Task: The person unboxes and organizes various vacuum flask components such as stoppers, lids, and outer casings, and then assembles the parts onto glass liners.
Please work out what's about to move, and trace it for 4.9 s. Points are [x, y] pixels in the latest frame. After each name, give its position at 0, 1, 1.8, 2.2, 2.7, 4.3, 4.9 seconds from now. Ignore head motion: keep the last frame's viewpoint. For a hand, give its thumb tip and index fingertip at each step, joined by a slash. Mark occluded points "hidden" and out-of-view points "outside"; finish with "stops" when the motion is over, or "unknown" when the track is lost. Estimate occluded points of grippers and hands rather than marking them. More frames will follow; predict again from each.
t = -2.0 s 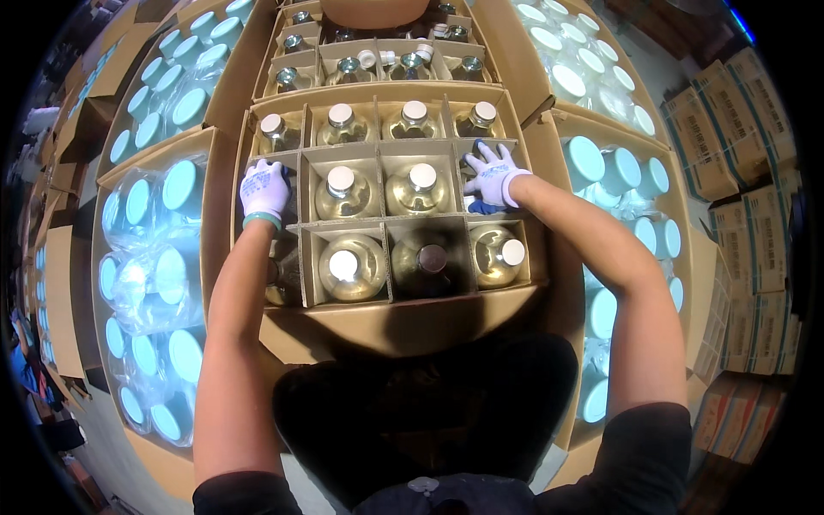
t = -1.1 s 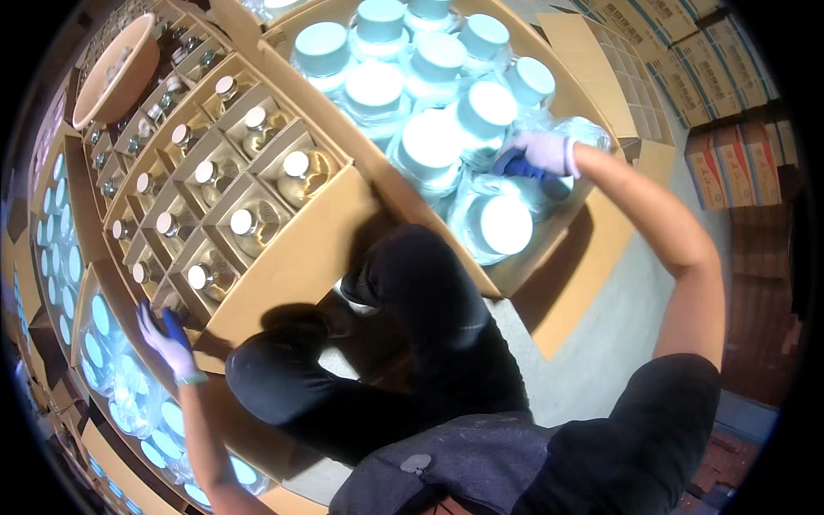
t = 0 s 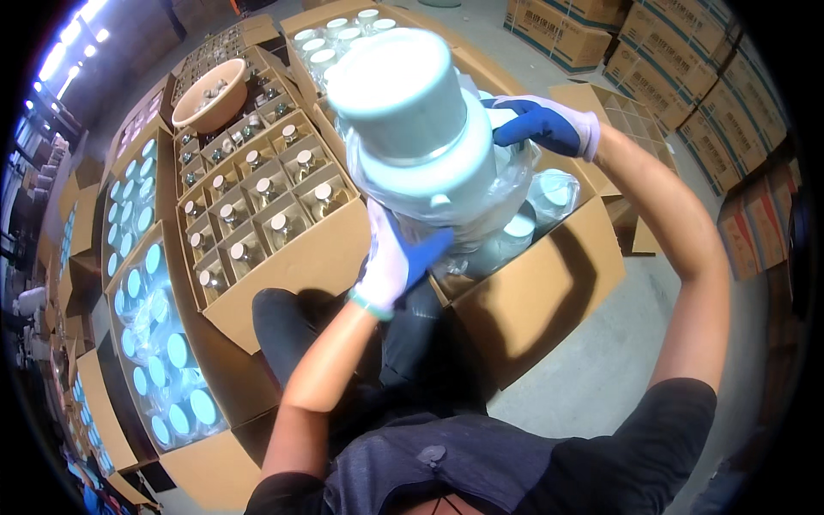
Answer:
light blue flask casing: [431, 161] [294, 293] [333, 287] [330, 283] [308, 296] [297, 324] [282, 322]
clear plastic bag: [463, 221] [246, 335] [194, 311] [288, 312] hidden hidden hidden
light blue round base cap: hidden hidden hidden hidden hidden [249, 243] [231, 246]
left hand: [435, 241]/[391, 185] [181, 270]/[198, 265] [233, 211]/[242, 197] [268, 278]/[276, 287] [222, 228]/[247, 219] [158, 283]/[146, 260] [155, 279]/[130, 241]
right hand: [500, 138]/[467, 120] [364, 328]/[346, 297] [287, 205]/[272, 203] [285, 205]/[280, 199] [288, 178]/[284, 183] [296, 195]/[310, 161] [289, 173]/[285, 153]

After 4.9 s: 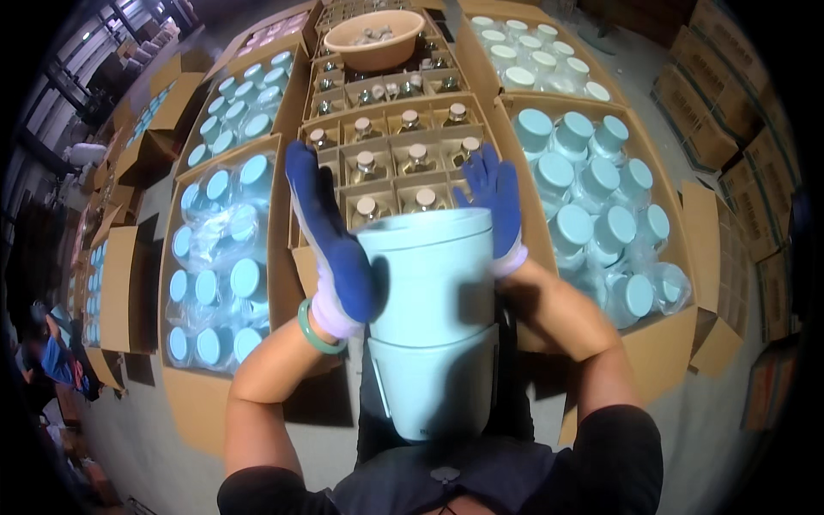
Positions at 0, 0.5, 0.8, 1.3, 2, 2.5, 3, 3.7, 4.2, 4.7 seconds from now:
light blue flask casing: [430, 322] [433, 325] [444, 329] [435, 327] [425, 313] [428, 325] [428, 325] [439, 318] [444, 322] [451, 329]
light blue round base cap: [422, 219] [418, 221] [437, 219] [433, 221] [421, 210] [363, 191] [356, 206] [356, 206] [366, 209] [303, 133]
silvery glass liner: [479, 197] [479, 197] [479, 197] hidden hidden [479, 198] [475, 152] [409, 196] hidden hidden
black round screw plug: hidden hidden hidden hidden hidden [364, 180] [359, 199] hidden hidden hidden
left hand: [333, 226]/[293, 150] [314, 194]/[333, 166] [395, 230]/[367, 141] [392, 244]/[373, 173] [337, 179]/[329, 139] [322, 170]/[338, 170] [405, 164]/[431, 180] [349, 161]/[416, 159] [377, 217]/[376, 183] [286, 159]/[262, 91]
right hand: [509, 171]/[496, 143] [474, 177]/[467, 128] [450, 189]/[431, 170] [458, 200]/[432, 169] [496, 136]/[489, 109] [475, 188]/[483, 171] [470, 142]/[481, 97] [443, 204]/[398, 168] [445, 242]/[400, 235] [347, 97]/[335, 72]

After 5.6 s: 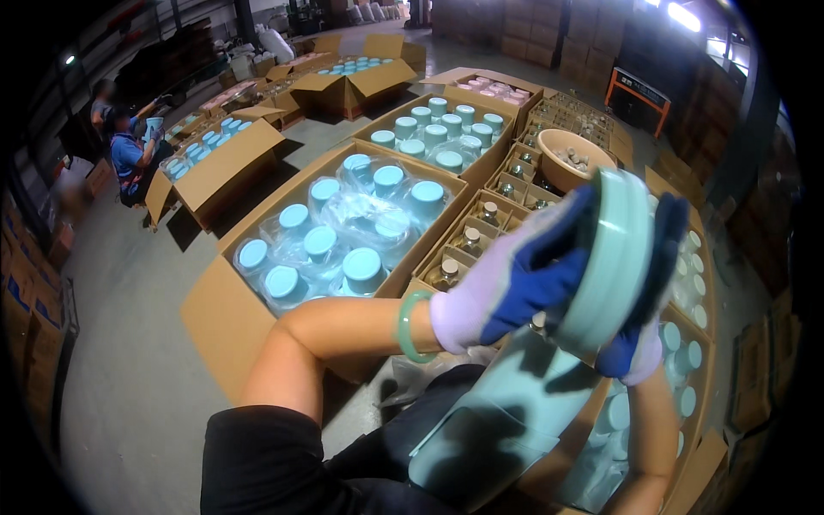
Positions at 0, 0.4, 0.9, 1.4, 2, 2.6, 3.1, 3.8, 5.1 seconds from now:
light blue round base cap: [603, 261] [641, 275] [610, 276] [639, 281] [634, 260] [564, 334] [557, 340] [574, 339] [587, 351]
black round screw plug: hidden hidden [600, 285] [611, 273] [618, 263] hidden hidden hidden hidden
left hand: [587, 284]/[590, 201] [609, 293]/[621, 215] [603, 311]/[635, 247] [628, 298]/[644, 226] [578, 251]/[586, 208] [528, 304]/[546, 306] [549, 326]/[557, 323] [556, 299]/[561, 322] [561, 333]/[573, 323]
right hand: [624, 285]/[606, 233] [676, 281]/[634, 240] [692, 278]/[656, 235] [692, 302]/[659, 254] [653, 302]/[645, 270] [583, 369]/[570, 329] [599, 327]/[562, 330] [631, 319]/[594, 336] [639, 346]/[600, 338]

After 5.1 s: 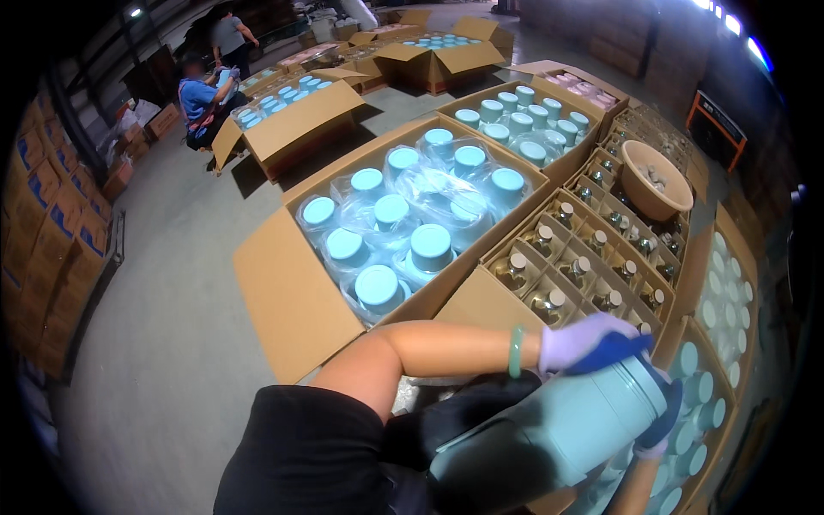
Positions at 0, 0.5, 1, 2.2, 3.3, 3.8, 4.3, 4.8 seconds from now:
light blue flask casing: [547, 438] [561, 433] [546, 430] [551, 430] [515, 514] outside [524, 508] outside
light blue round base cap: [640, 380] [631, 370] [614, 363] [620, 371] [595, 495] outside [628, 488] outside
black round screw plug: hidden [635, 367] [613, 355] [623, 370] [604, 500] outside outside outside
left hand: [622, 356]/[634, 348] [607, 311]/[621, 334] [597, 292]/[613, 326] [600, 291]/[616, 311] [613, 448]/[670, 384] outside/[661, 441] [632, 437]/[670, 405] [573, 512]/[650, 409]
right hand: [683, 387]/[651, 369] [681, 379]/[659, 351] [652, 390]/[649, 356] [653, 395]/[647, 356] outside/[608, 486] outside [612, 473]/[619, 469] outside/[561, 506]

